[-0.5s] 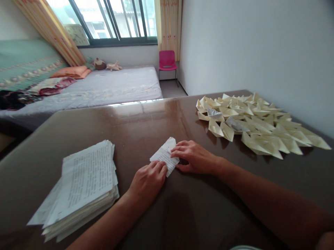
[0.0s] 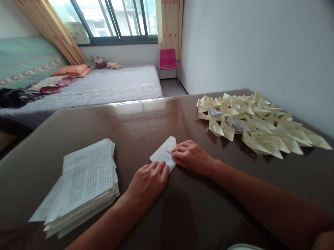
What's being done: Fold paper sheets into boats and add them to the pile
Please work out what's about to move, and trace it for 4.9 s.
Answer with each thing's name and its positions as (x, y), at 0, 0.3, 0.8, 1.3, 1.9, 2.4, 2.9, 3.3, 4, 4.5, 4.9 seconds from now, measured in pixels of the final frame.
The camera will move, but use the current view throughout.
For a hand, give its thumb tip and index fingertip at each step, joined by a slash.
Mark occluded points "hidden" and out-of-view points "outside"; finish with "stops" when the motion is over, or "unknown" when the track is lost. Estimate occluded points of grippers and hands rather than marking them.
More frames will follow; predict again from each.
left hand: (163, 173)/(166, 171) (164, 171)/(165, 171) (167, 167)/(170, 163) (164, 157)/(163, 155) (165, 159)/(165, 151) (166, 158)/(165, 151) (167, 163)/(170, 154) (174, 178)/(175, 161) (176, 173)/(179, 160) (168, 164)/(172, 155) (157, 156)/(165, 148)
right hand: (175, 159)/(175, 160) (176, 166)/(173, 160) (177, 162)/(177, 163) (175, 158)/(175, 158) (174, 161)/(179, 161) (173, 161)/(179, 161) (174, 160)/(180, 161) (176, 157)/(177, 156) (180, 154)/(172, 147) (175, 164)/(175, 161) (177, 156)/(173, 155)

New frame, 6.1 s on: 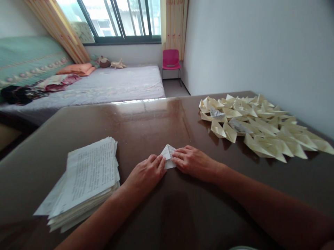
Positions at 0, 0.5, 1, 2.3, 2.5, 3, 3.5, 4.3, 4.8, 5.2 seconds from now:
white printed paper being folded into a boat: (169, 158) (169, 159) (170, 159) (170, 161) (171, 161) (171, 162) (171, 166) (171, 167) (170, 167) (171, 164)
left hand: (163, 168)/(166, 162) (159, 169)/(163, 166) (158, 169)/(162, 168) (167, 173)/(167, 169) (170, 175)/(167, 169) (166, 171)/(162, 172) (166, 175)/(162, 176) (167, 174)/(170, 170) (165, 174)/(167, 171) (161, 165)/(162, 165)
right hand: (177, 165)/(174, 163) (182, 164)/(178, 162) (184, 162)/(181, 161) (178, 169)/(180, 164) (179, 167)/(179, 164) (181, 168)/(181, 166) (181, 168)/(185, 168) (181, 172)/(175, 165) (182, 170)/(178, 171) (180, 159)/(178, 160)

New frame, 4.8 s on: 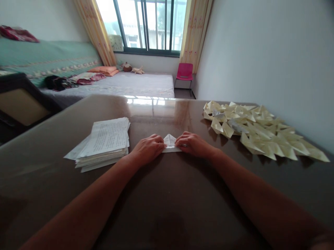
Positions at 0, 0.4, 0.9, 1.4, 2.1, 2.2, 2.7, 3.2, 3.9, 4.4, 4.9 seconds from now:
left hand: (165, 148)/(167, 149) (163, 142)/(163, 144) (161, 141)/(161, 141) (165, 150)/(174, 144) (157, 144)/(165, 140) (164, 150)/(173, 148) (166, 151)/(172, 150) (167, 152)/(170, 151) (167, 141)/(169, 138) (164, 147)/(166, 148) (164, 148)/(166, 149)
right hand: (179, 147)/(176, 149) (179, 140)/(177, 142) (178, 141)/(181, 141) (181, 140)/(182, 139) (181, 149)/(180, 150) (182, 149)/(180, 150) (179, 140)/(183, 139) (179, 146)/(180, 141) (173, 140)/(175, 134) (180, 146)/(179, 145) (189, 145)/(184, 146)

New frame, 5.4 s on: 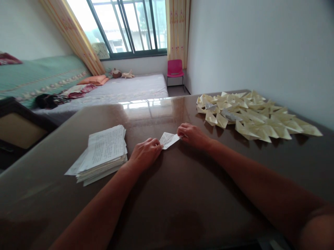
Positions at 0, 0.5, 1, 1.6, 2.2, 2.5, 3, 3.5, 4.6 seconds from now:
left hand: (162, 149)/(163, 149) (162, 145)/(161, 148) (159, 143)/(162, 138) (159, 145)/(164, 141) (160, 144)/(166, 137) (164, 148)/(173, 141) (163, 150)/(168, 143) (157, 150)/(158, 150) (163, 147)/(166, 144)
right hand: (184, 137)/(180, 138) (179, 137)/(178, 139) (177, 134)/(179, 135) (178, 132)/(178, 133) (177, 134)/(178, 133) (177, 134)/(178, 133) (176, 143)/(172, 141) (182, 140)/(181, 142) (173, 147)/(170, 140)

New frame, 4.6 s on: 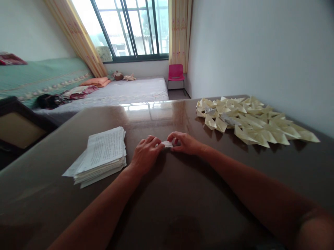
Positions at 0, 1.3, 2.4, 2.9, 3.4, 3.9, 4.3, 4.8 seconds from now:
white printed paper being folded into a boat: (167, 144) (169, 147) (168, 147) (169, 147) (169, 146) (164, 147) stops
left hand: (162, 150)/(165, 147) (167, 147)/(171, 144) (166, 145)/(167, 145) (168, 147)/(167, 149) (166, 147)/(167, 139) (167, 150)/(165, 139) (163, 147)/(164, 140) (163, 144)/(163, 138)

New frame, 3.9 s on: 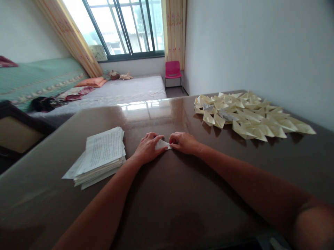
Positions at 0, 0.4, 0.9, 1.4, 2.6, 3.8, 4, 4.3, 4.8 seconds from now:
white printed paper being folded into a boat: (163, 145) (161, 148) (162, 147) (165, 135) (166, 145) (163, 141) (164, 140) (164, 145) (166, 145)
left hand: (166, 148)/(164, 137) (162, 145)/(162, 138) (161, 142)/(161, 136) (166, 144)/(161, 138) (166, 147)/(166, 145) (160, 146)/(164, 138) (166, 143)/(166, 142) (159, 143)/(166, 136) (161, 147)/(171, 140)
right hand: (171, 145)/(171, 144) (171, 145)/(170, 145) (170, 145)/(169, 145) (167, 146)/(169, 144) (172, 136)/(171, 138) (170, 140)/(168, 137) (172, 138)/(167, 137) stops

